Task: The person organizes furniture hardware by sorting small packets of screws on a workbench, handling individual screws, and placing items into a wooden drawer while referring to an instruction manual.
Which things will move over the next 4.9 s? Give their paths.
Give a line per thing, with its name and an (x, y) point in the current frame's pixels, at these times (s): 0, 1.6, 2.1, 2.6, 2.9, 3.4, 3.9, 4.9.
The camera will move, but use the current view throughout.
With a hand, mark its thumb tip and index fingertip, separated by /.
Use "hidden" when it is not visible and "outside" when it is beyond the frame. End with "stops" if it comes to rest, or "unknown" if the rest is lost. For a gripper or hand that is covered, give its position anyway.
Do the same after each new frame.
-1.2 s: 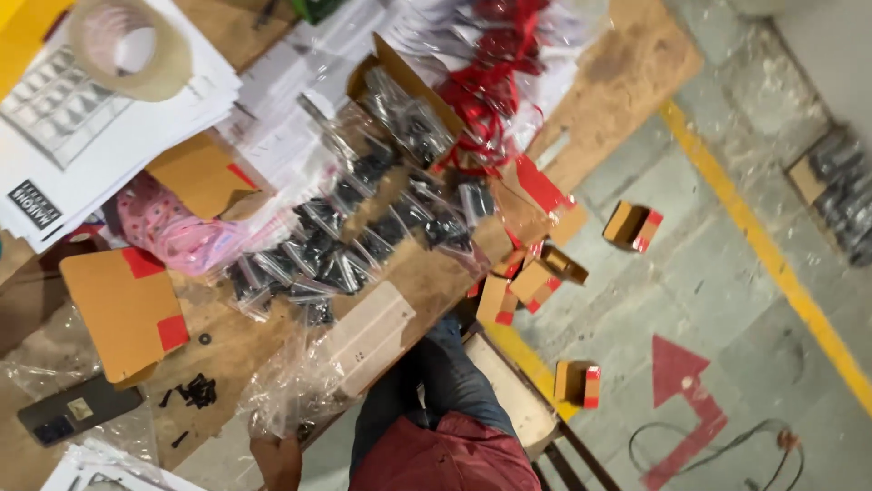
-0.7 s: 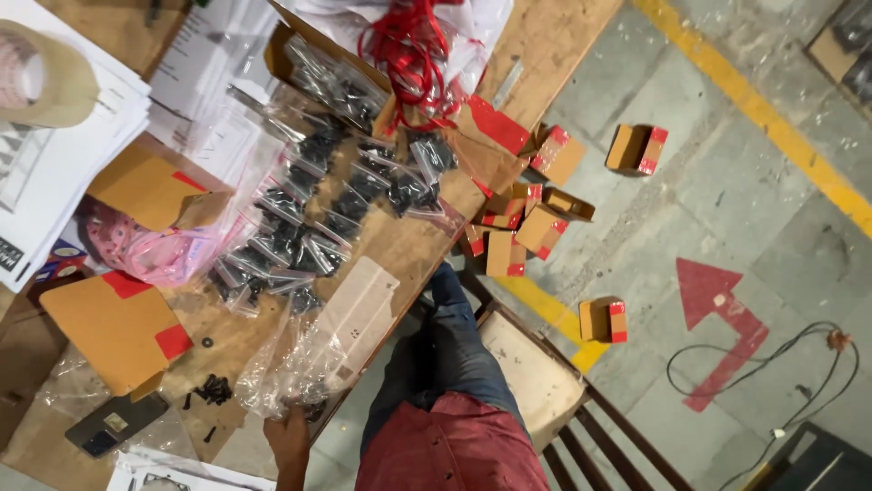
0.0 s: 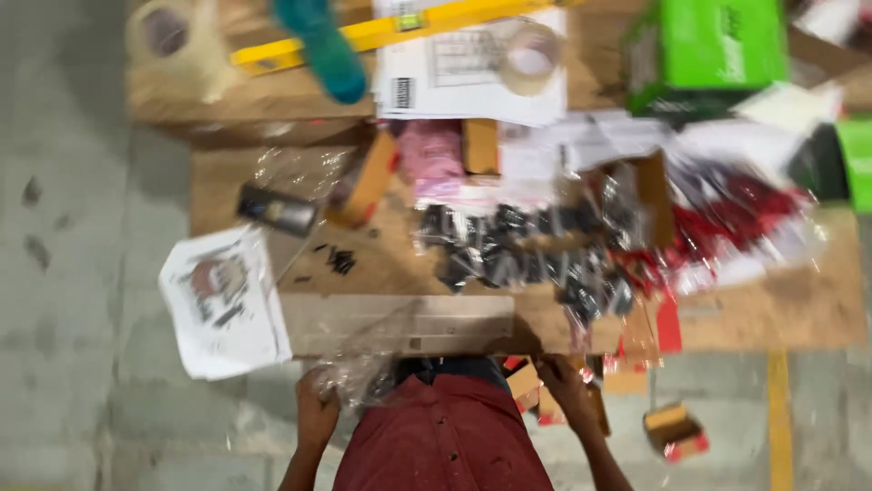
large clear plastic bag of hardware: (357, 371) hidden (273, 486) outside outside outside (304, 485) (286, 478)
pink plastic bag: (432, 157) (351, 225) (354, 242) (374, 172) (376, 161) (404, 152) (387, 158) (389, 177)
right hand: (539, 368)/(539, 362) (329, 244)/(318, 235) (339, 250)/(324, 239) (379, 216)/(376, 207) (352, 196)/(354, 187) (384, 170)/(389, 169) (375, 174)/(375, 173) (365, 210)/(359, 204)

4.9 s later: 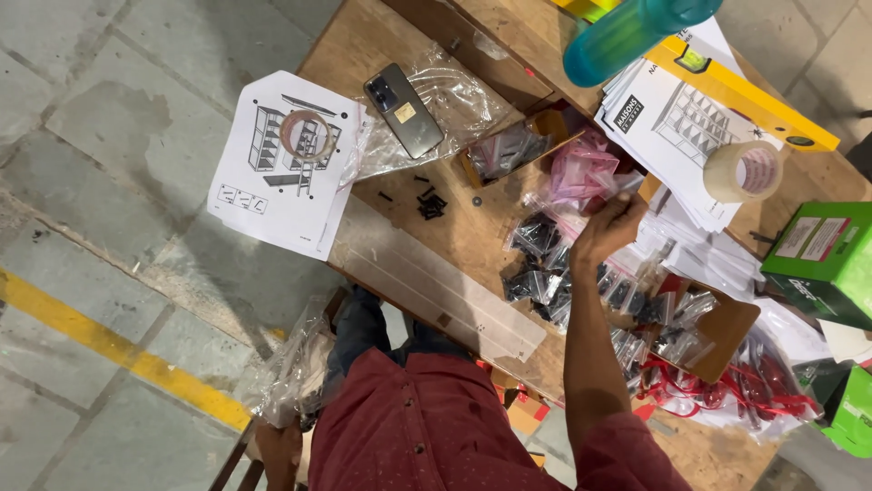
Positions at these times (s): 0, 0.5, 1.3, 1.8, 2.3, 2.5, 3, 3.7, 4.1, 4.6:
large clear plastic bag of hardware: (290, 375) (284, 364) (250, 315) (236, 326) (252, 345) (257, 345) (266, 339) (280, 335) (174, 363) (86, 328)
small clear zip packet: hidden (512, 220) (463, 195) (475, 206) (491, 213) (492, 209) (489, 214) (485, 228) stops
left hand: (295, 411)/(292, 410) (284, 391)/(281, 397) (244, 334)/(229, 337) (235, 353)/(233, 359) (249, 383)/(241, 381) (254, 378)/(247, 375) (264, 368)/(259, 363) (274, 359)/(264, 353) (189, 404)/(194, 406) (62, 371)/(52, 360)
right hand: (617, 195)/(616, 186) (512, 233)/(523, 219) (444, 234)/(473, 211) (452, 228)/(467, 205) (445, 206)/(445, 194) (478, 215)/(479, 208) (491, 231)/(501, 216) (473, 294)/(472, 277) (452, 305)/(454, 292) (415, 368)/(449, 369)

